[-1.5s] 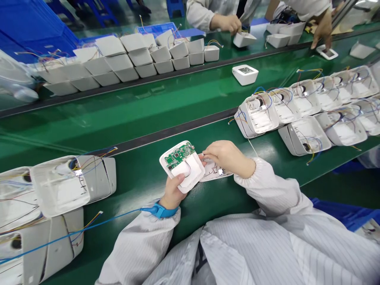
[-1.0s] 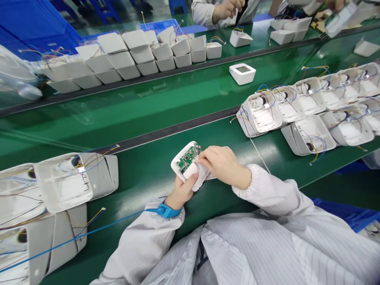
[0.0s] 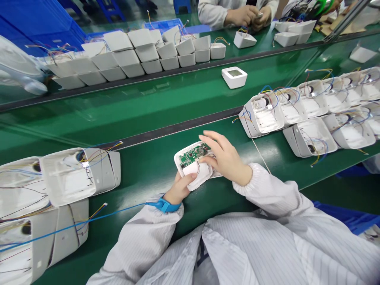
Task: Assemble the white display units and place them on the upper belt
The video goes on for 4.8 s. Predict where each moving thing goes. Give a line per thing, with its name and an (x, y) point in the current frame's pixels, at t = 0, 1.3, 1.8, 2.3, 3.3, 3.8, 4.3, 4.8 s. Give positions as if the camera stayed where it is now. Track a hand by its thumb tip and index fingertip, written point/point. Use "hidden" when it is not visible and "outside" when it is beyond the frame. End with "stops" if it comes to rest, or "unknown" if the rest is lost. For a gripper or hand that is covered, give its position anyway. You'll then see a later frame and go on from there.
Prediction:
white display cover with circuit board: (194, 164) hidden (181, 155) (179, 153) (185, 154) (188, 154) (192, 154) (198, 157)
right hand: (199, 158)/(198, 145) (212, 155)/(214, 158) (194, 157)/(197, 156) (195, 156)/(195, 156) (195, 157)/(197, 157) (203, 171)/(203, 174) (202, 161)/(203, 161) (204, 156)/(204, 159)

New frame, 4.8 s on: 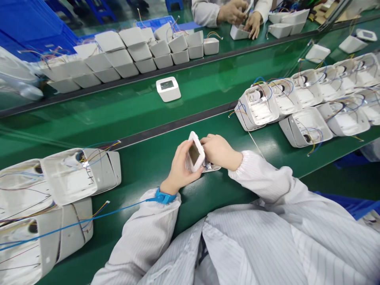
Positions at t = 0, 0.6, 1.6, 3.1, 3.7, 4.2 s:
white display cover with circuit board: (195, 152) (208, 163) (178, 166) (173, 161) (175, 159) (177, 140)
white base housing with wires: (206, 162) (209, 167) (192, 163) (178, 155) (178, 153) (186, 141)
left hand: (204, 169)/(194, 142) (213, 179)/(211, 149) (194, 157)/(196, 152) (194, 160)/(175, 137) (195, 157)/(179, 144) (193, 152)/(176, 135)
right hand: (201, 151)/(202, 154) (198, 139)/(195, 138) (199, 142)/(197, 137) (193, 160)/(190, 144) (193, 157)/(187, 146) (207, 131)/(207, 128)

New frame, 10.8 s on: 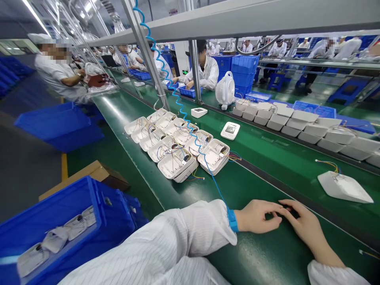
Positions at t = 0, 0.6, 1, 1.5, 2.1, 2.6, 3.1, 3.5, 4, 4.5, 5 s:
white base housing with wires: (344, 188) (344, 188) (344, 188) (344, 188) (344, 188) (344, 188) (344, 188) (344, 188) (274, 154) (265, 173) (306, 224)
left hand: (281, 221)/(289, 214) (284, 241)/(292, 242) (284, 272)/(284, 264) (281, 227)/(281, 236) (280, 216)/(276, 226) (280, 214)/(280, 220) (278, 210)/(280, 217) (276, 206)/(279, 212) (275, 206)/(279, 211) (250, 175)/(256, 177) (268, 194)/(273, 190)
right hand: (280, 209)/(279, 204) (288, 206)/(281, 205) (299, 221)/(279, 209) (286, 209)/(284, 208) (281, 215)/(280, 209) (280, 215)/(278, 215) (277, 209)/(277, 217) (290, 200)/(284, 197) (263, 159)/(271, 153) (284, 184)/(282, 189) (308, 211)/(299, 207)

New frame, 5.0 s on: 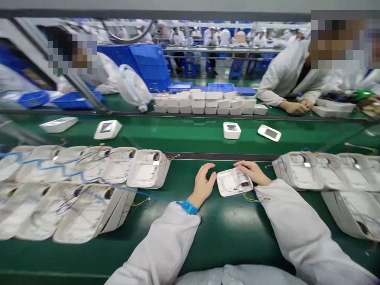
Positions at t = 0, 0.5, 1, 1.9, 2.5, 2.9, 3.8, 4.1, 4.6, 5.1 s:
white base housing with wires: (234, 181) (235, 184) (233, 184) (246, 195) stops
white display cover with circuit board: (269, 133) (267, 133) (261, 137) (277, 197) (260, 191) (259, 192) (282, 189) (279, 189) (273, 189) (265, 190)
left hand: (213, 172)/(215, 166) (215, 178)/(223, 172) (218, 179)/(223, 173) (226, 188)/(227, 176) (214, 181)/(226, 173) (210, 180)/(227, 176) (223, 198)/(225, 183) (223, 196)/(224, 179) (224, 197)/(224, 182) (226, 199)/(224, 185)
right hand: (239, 166)/(235, 166) (251, 140)/(255, 140) (251, 143)/(256, 137) (250, 184)/(241, 182) (262, 231)/(260, 228) (253, 197)/(248, 193) (237, 181)/(234, 181) (237, 180)/(233, 182) (234, 185)/(233, 188) (230, 188)/(231, 191)

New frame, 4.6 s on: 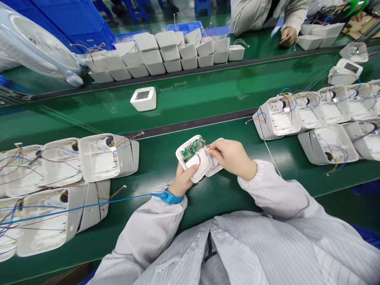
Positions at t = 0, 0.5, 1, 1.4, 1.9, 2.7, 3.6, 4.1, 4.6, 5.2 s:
white display cover with circuit board: (194, 158) (196, 159) (198, 159) (199, 161) (203, 151) (194, 152) (188, 153) (193, 154) (197, 153) (192, 151)
left hand: (199, 164)/(200, 149) (202, 165)/(201, 152) (202, 166)/(202, 152) (202, 167)/(203, 154) (180, 162)/(194, 143) (201, 171)/(198, 144) (195, 175)/(198, 146) (198, 172)/(202, 149) (201, 172)/(204, 148) (199, 170)/(201, 146)
right hand: (209, 150)/(210, 153) (205, 153)/(207, 156) (205, 151)/(207, 151) (204, 154)/(199, 142) (207, 153)/(209, 149) (213, 160)/(216, 162) (203, 158)/(203, 158) (205, 157)/(204, 159) (205, 157)/(205, 159) (202, 169)/(205, 163)

